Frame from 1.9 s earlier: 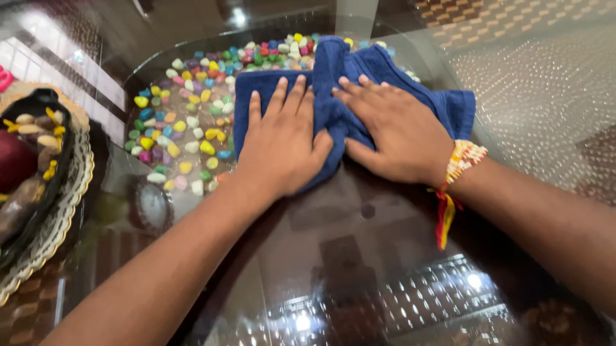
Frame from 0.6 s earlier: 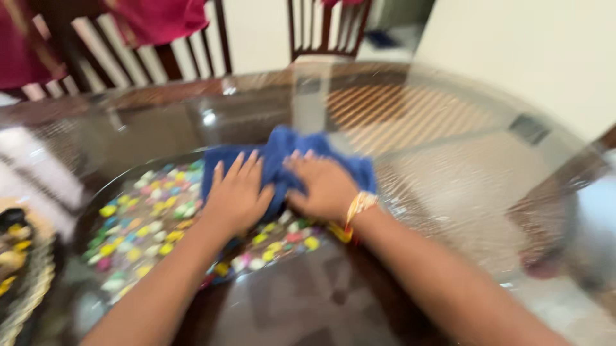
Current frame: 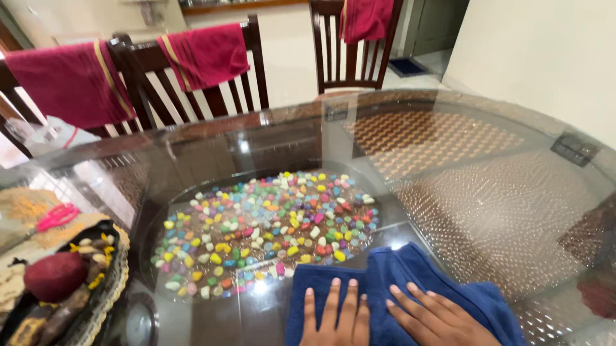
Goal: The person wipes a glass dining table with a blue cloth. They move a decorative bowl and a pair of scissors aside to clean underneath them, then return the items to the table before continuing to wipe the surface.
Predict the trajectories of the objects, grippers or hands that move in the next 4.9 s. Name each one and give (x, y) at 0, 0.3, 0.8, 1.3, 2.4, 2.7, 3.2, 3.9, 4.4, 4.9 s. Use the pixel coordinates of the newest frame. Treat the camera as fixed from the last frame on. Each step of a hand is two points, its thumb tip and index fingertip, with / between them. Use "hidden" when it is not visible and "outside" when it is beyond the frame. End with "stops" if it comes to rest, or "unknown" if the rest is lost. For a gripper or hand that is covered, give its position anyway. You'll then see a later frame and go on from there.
blue cloth: (390, 298) (411, 292) (401, 185) (387, 149) (386, 292) (389, 285) (372, 255) (358, 286) (339, 228) (318, 151)
left hand: (366, 309)/(358, 289) (398, 323)/(379, 270) (393, 196)/(377, 170) (378, 152)/(364, 136) (360, 313)/(342, 264) (301, 289)/(273, 303) (253, 263)/(238, 276) (355, 323)/(332, 255) (337, 243)/(322, 207) (314, 157)/(302, 136)
right hand: (414, 326)/(394, 298) (426, 321)/(410, 273) (407, 202)/(403, 173) (388, 158)/(390, 138) (405, 327)/(395, 279) (458, 271)/(488, 281) (452, 237)/(453, 230) (365, 318)/(363, 256) (350, 250)/(343, 212) (325, 164)/(324, 141)

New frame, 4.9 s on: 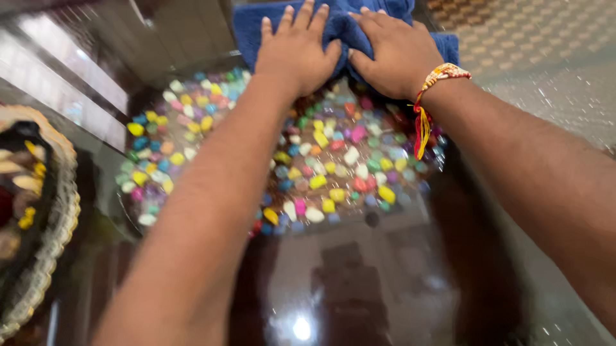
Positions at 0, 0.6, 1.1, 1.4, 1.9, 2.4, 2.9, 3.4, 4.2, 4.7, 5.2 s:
blue cloth: (345, 34) (334, 92) (247, 261) (218, 199) (208, 74) (451, 53) outside (428, 222) (257, 116) (288, 27) (289, 66)
left hand: (337, 44)/(321, 3) (320, 114)/(302, 68) (236, 313)/(201, 245) (209, 227)/(170, 177) (205, 91)/(176, 56) (446, 64)/(426, 25) outside (398, 263)/(395, 187) (253, 139)/(226, 88) (288, 41)/(263, 3) (278, 85)/(257, 43)
right hand: (353, 58)/(356, 14) (343, 123)/(340, 74) (274, 307)/(246, 238) (234, 226)/(211, 173) (221, 91)/(211, 53) (464, 73)/(468, 37) outside (431, 278)/(439, 205) (269, 141)/(264, 91) (300, 45)/(300, 9) (305, 90)/(299, 45)

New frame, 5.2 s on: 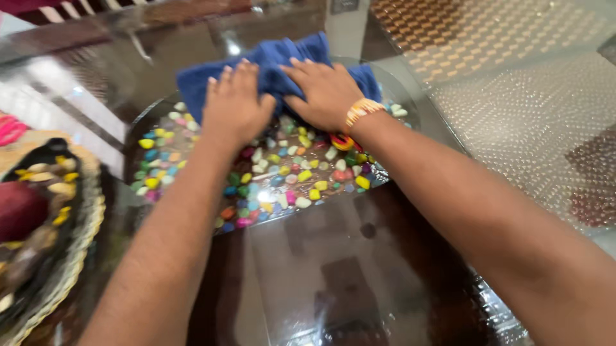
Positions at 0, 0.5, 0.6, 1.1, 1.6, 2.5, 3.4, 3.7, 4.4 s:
blue cloth: (277, 82) (303, 192) (307, 196) (325, 109) (322, 70) (583, 237) outside (606, 60) (352, 52)
left hand: (268, 97)/(250, 64) (293, 227)/(274, 173) (298, 227)/(277, 173) (325, 132)/(310, 86) (317, 83)/(303, 50) (557, 270)/(559, 201) outside (592, 65)/(584, 35) (340, 62)/(330, 35)
right hand: (290, 100)/(284, 65) (328, 232)/(312, 178) (328, 238)/(317, 184) (335, 134)/(332, 94) (327, 83)/(329, 53) (581, 285)/(584, 222) outside (605, 69)/outside (357, 61)/(357, 35)

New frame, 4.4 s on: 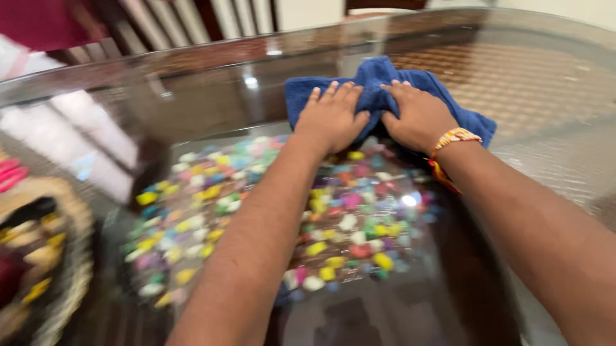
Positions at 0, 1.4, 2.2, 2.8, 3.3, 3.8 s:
blue cloth: (380, 104) (226, 225) (230, 151) outside (395, 255) (392, 108)
left hand: (367, 115)/(357, 86) (223, 252)/(193, 204) (223, 172)/(202, 135) outside/(314, 333) (393, 288)/(360, 214) (388, 123)/(367, 84)
right hand: (385, 114)/(386, 86) (244, 248)/(222, 204) (245, 174)/(236, 135) outside (409, 293)/(403, 229) (403, 130)/(403, 90)

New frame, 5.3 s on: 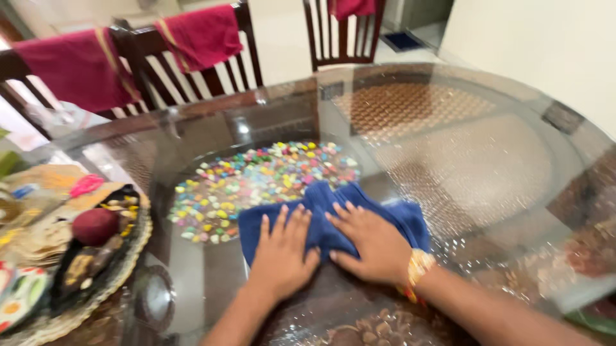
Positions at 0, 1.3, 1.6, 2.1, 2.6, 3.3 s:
blue cloth: (327, 223) (332, 132) (340, 124) (336, 143) (339, 228) (331, 162)
left hand: (316, 251)/(305, 213) (329, 146)/(317, 121) (337, 132)/(325, 112) (331, 154)/(319, 131) (329, 257)/(317, 214) (328, 178)/(315, 149)
right hand: (335, 257)/(331, 215) (336, 149)/(337, 124) (341, 136)/(343, 116) (339, 157)/(341, 133) (351, 263)/(339, 217) (338, 178)/(333, 150)

